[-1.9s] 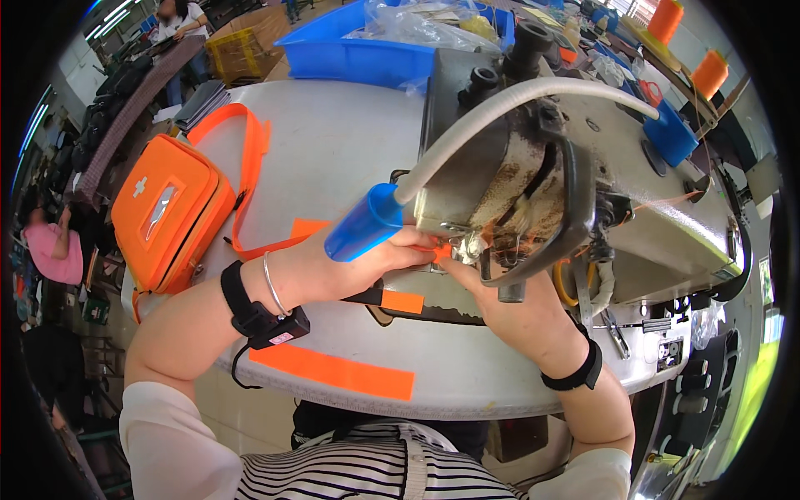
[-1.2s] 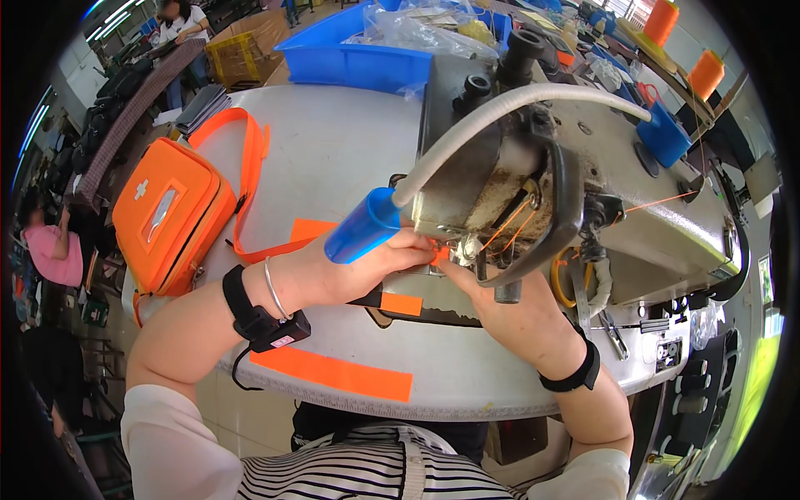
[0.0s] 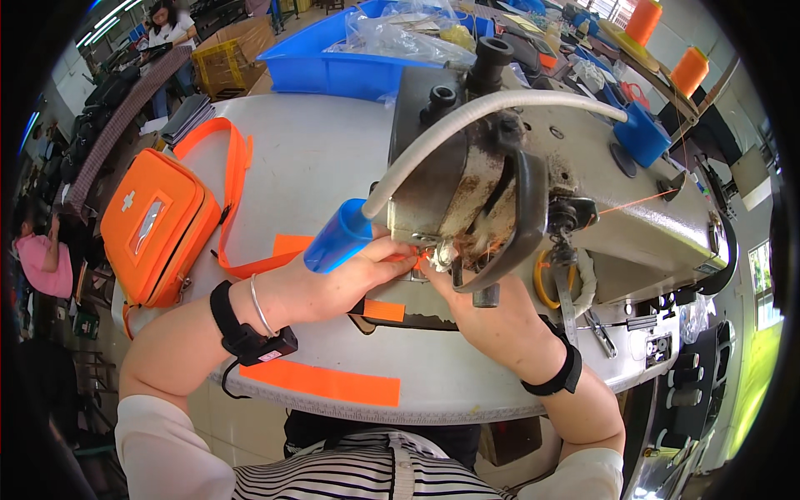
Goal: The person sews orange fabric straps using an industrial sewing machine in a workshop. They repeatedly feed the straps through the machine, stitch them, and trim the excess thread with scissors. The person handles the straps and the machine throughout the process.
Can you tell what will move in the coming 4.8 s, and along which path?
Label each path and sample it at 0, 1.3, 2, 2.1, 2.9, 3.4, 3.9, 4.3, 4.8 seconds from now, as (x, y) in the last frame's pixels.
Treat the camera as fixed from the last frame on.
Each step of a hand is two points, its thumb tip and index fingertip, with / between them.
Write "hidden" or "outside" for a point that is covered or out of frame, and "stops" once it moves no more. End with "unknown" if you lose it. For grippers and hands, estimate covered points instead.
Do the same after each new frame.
long orange webbing strap: (234, 270) (231, 271) (235, 266) (232, 268) (233, 238) (231, 228) (256, 262) (251, 321) (237, 343)
metal thread snips: (600, 334) (600, 334) (600, 334) (600, 334) (600, 334) (600, 334) (598, 334) (574, 374) (301, 309)
left hand: (380, 278)/(411, 260) (389, 274)/(412, 268) (384, 268)/(420, 251) (378, 267)/(414, 252) (422, 231)/(428, 217) (361, 195)/(354, 195) (270, 174)/(275, 146) (274, 208)/(282, 194) (262, 265)/(267, 257)
right hand: (459, 291)/(430, 267) (468, 290)/(433, 265) (466, 304)/(436, 276) (484, 323)/(453, 294) (736, 252)/(742, 242) (733, 254)/(731, 249) (596, 346)/(601, 335) (586, 362)/(576, 358) (316, 286)/(282, 312)

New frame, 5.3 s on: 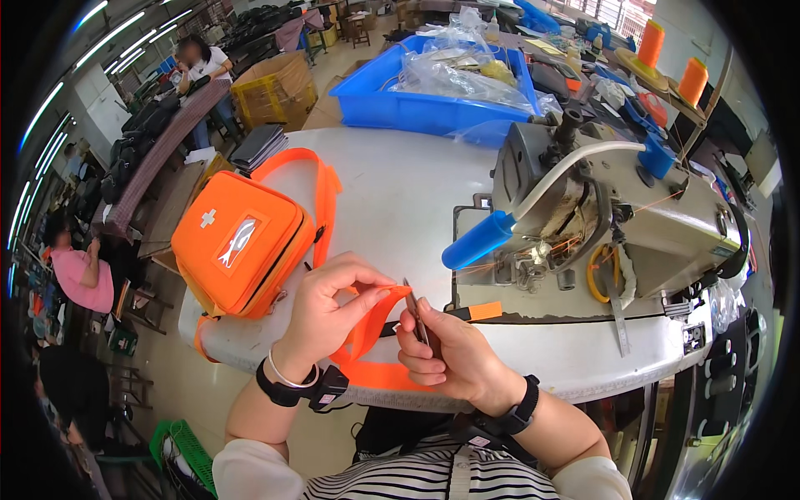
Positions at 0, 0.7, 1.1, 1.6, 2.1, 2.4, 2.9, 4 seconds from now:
long orange webbing strap: (355, 344) (315, 310) (370, 355) (309, 304) (316, 312) (315, 308) (330, 332) (342, 313)
metal thread snips: (416, 317) (462, 299) (457, 305) (423, 340) (429, 328) (569, 324) (619, 309) (619, 309)
left hand: (379, 293)/(389, 284) (395, 305)/(398, 304) (381, 290)/(389, 296) (389, 303)/(396, 304) (402, 321)/(406, 320) (396, 313)/(402, 311) (434, 356)/(434, 357) (430, 351)/(431, 334)
right hand: (423, 296)/(405, 326) (430, 304)/(432, 306) (444, 309)/(438, 297) (430, 318)/(404, 343) (437, 319)/(421, 344) (548, 328)/(556, 305) (466, 381)/(470, 354) (486, 341)/(487, 338)

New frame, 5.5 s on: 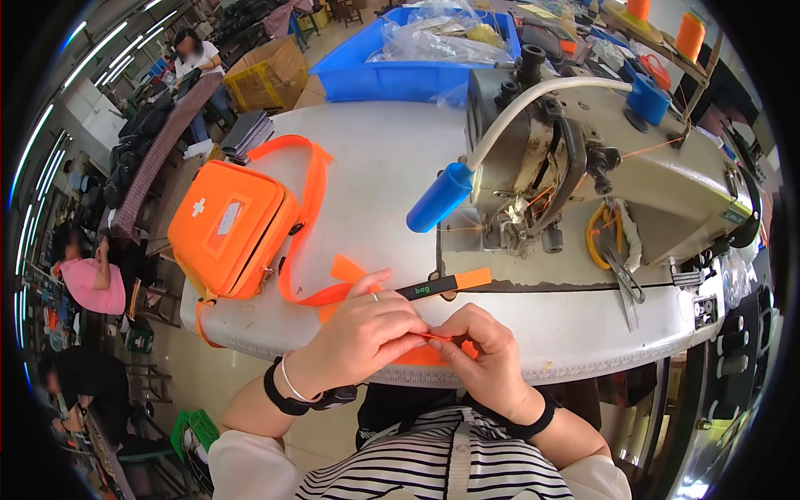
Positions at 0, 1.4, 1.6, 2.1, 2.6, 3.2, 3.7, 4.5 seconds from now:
long orange webbing strap: (298, 299) (281, 307) (280, 309) (278, 294) (281, 278) (298, 267) (294, 269) (302, 259)
black logo label with orange ends: (418, 290) (418, 290) (418, 290) (418, 290) (409, 306) (462, 266) (471, 253) (488, 225)
short orange fabric strip: (415, 356) (397, 343) (405, 330) (421, 337) stops
left hand: (420, 342)/(422, 327) (405, 298)/(416, 290) (407, 296)/(420, 287) (396, 269)/(406, 259) (420, 258)/(428, 256) (440, 282)/(453, 255) (444, 279)/(463, 268) (442, 269)/(467, 258)
right hand: (438, 340)/(440, 330) (458, 342)/(460, 325) (466, 328)/(469, 310) (498, 313)/(505, 296) (487, 289)/(489, 283) (483, 261)/(491, 265) (498, 268)/(501, 260) (519, 291)/(497, 269)

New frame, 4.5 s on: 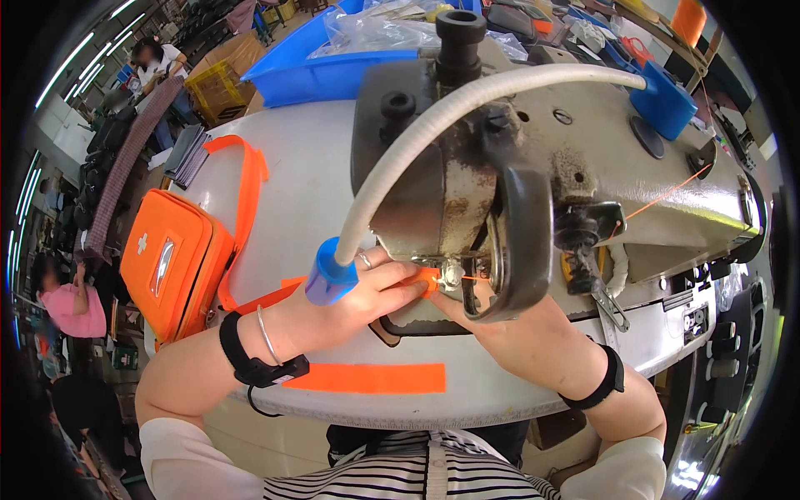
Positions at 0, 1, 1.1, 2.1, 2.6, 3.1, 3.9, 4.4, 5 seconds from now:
black logo label with orange ends: (422, 280) hidden hidden (426, 270) (425, 268) (426, 267) (426, 263) (424, 258) hidden
left hand: (389, 303)/(417, 289) (394, 313)/(419, 299) (394, 316)/(419, 303) (422, 288)/(423, 272) (423, 284)/(404, 274) (407, 281)/(427, 277) (407, 271)/(426, 274) (404, 269)/(423, 270) (407, 266)/(411, 255)
right hand: (480, 324)/(453, 301) (487, 327)/(485, 320) (485, 327)/(483, 320) (491, 298)/(456, 267) (489, 298)/(460, 268) (490, 297)/(461, 270) (489, 290)/(445, 270) (492, 293)/(456, 261) (657, 279)/(649, 262)

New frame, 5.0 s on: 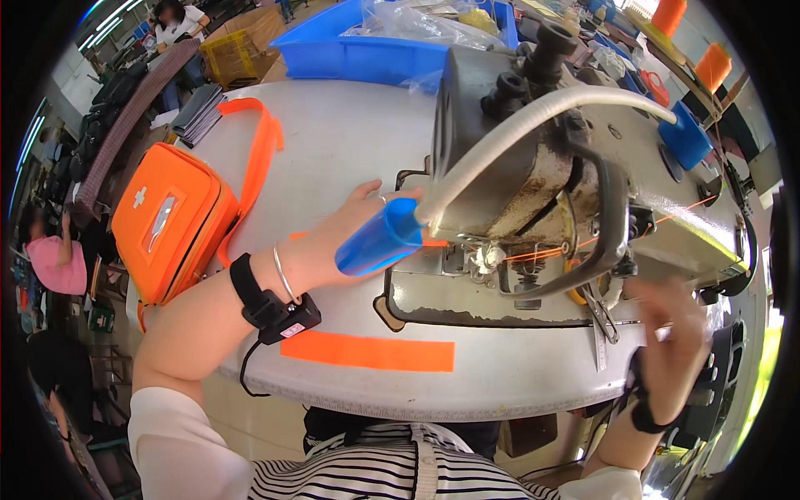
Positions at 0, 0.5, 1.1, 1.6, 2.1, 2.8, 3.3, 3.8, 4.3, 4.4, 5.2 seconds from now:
long orange webbing strap: (224, 256) (227, 245) (256, 237) (213, 260) (211, 307) (209, 312) (217, 325) (222, 331) stops
black logo label with orange ends: hidden hidden (270, 231) hidden hidden hidden hidden (333, 399) (300, 391) (303, 391) (308, 394)
metal thread snips: (601, 317) (601, 317) (601, 317) (603, 313) (551, 369) (358, 391) (384, 391) (396, 397) (408, 369) (378, 370) (410, 355)
black sewing machine handwheel: (748, 262) (746, 245) (751, 266) (758, 291) stops
left hand: (418, 253)/(422, 243) (447, 218)/(442, 216) (277, 141)/(276, 141) (296, 314)/(290, 321) (299, 339)/(296, 355) (302, 354)/(293, 365) (331, 370)/(325, 377) (341, 365)/(336, 358) (345, 371)/(348, 333) (346, 376)/(359, 325) (344, 379)/(377, 326)
right hand: (656, 296)/(650, 279) (753, 256)/(759, 232) (761, 253)/(762, 245) (608, 331)/(612, 311) (559, 354)/(556, 333) (364, 355)/(344, 384) (347, 389)/(357, 365) (365, 380)/(368, 374) (370, 369)/(381, 357) (355, 375)/(371, 359) (376, 358)/(388, 347)

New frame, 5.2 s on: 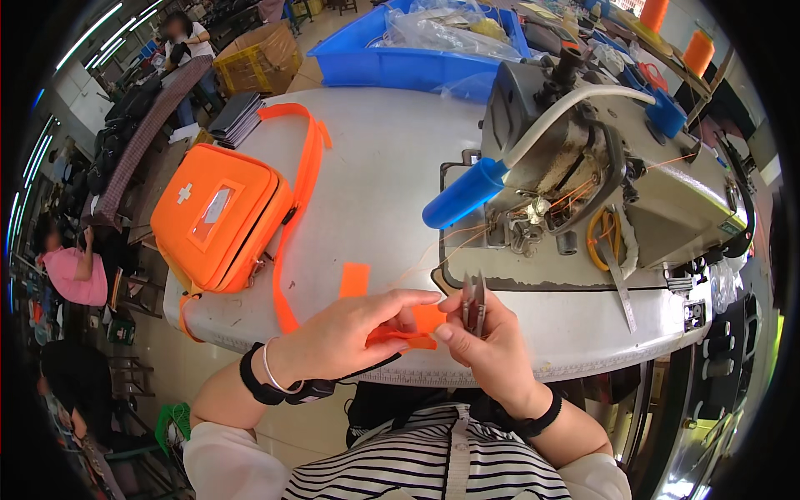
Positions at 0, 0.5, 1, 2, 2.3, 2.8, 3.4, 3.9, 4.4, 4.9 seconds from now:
long orange webbing strap: (285, 315) (285, 315) (279, 304) (307, 315) (335, 349) (326, 311) (371, 289) (370, 270) (379, 257) (315, 265)
black logo label with orange ends: (372, 365) (365, 381) (368, 375) (391, 384) (407, 387) (416, 344) (402, 306) (422, 283) (422, 283) (416, 280)
metal thread snips: (474, 306) (493, 299) (459, 347) (596, 303) stops
left hand: (403, 350)/(435, 294) (398, 365)/(426, 354) (380, 348)/(428, 302) (420, 365)/(476, 307) (372, 310)/(394, 245) (428, 367)/(430, 302) (379, 316)/(391, 283) (378, 295)/(375, 281) (363, 263)/(368, 246) (422, 298)/(429, 264)
right hand: (438, 320)/(446, 312) (453, 307)/(454, 316) (436, 352)/(438, 331) (471, 367)/(480, 344) (442, 370)/(449, 359) (463, 318)/(465, 322) (481, 294)/(487, 304) (515, 276)/(521, 288) (513, 278)/(517, 288) (488, 295)/(488, 286)

